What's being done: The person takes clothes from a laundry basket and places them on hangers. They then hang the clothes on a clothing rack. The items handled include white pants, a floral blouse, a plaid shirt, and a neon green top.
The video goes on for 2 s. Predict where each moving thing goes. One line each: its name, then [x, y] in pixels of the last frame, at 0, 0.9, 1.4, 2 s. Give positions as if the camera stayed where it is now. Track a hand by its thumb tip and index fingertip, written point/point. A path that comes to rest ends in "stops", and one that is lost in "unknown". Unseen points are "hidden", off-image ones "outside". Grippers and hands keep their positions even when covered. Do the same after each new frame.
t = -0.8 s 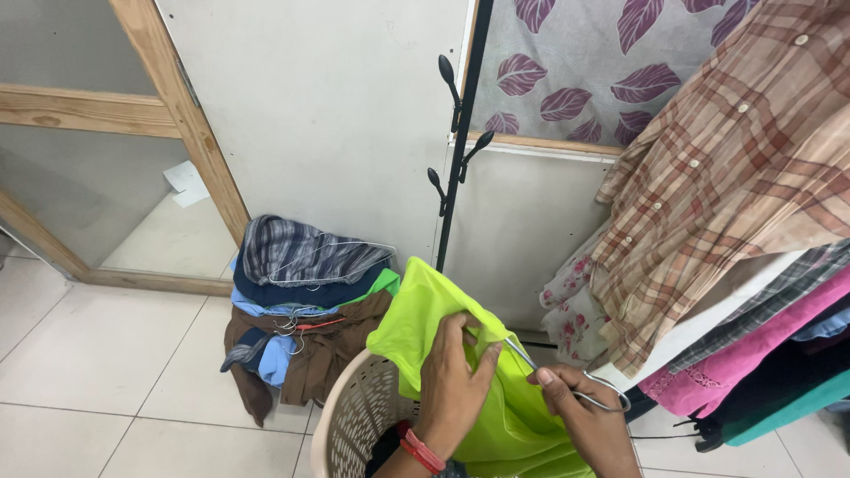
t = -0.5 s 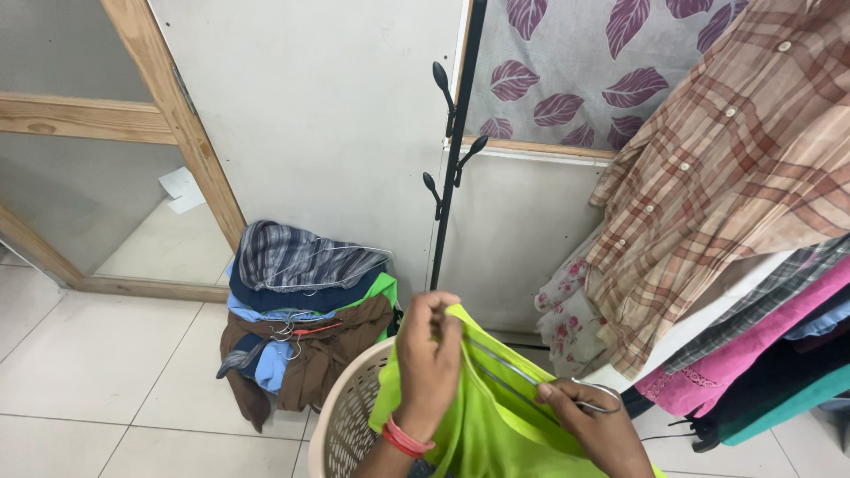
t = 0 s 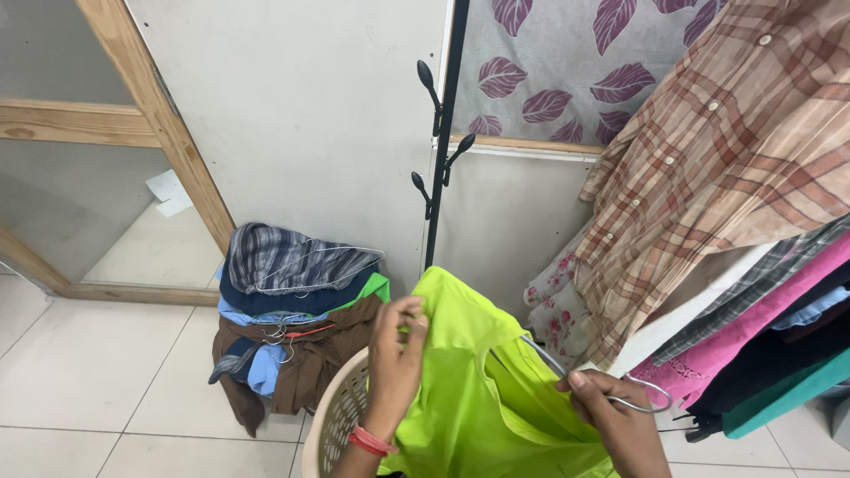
neon green top: [478, 396] [526, 373] [510, 366] [518, 386]
grey wire hanger: [571, 381] [639, 365] [646, 348] [634, 337]
left hand: [427, 319]/[422, 301] [424, 311]/[421, 306] [357, 251]/[366, 247] [434, 272]/[452, 256]
right hand: [576, 378]/[564, 391] [643, 351]/[625, 364] [659, 346]/[645, 359] [643, 334]/[632, 347]

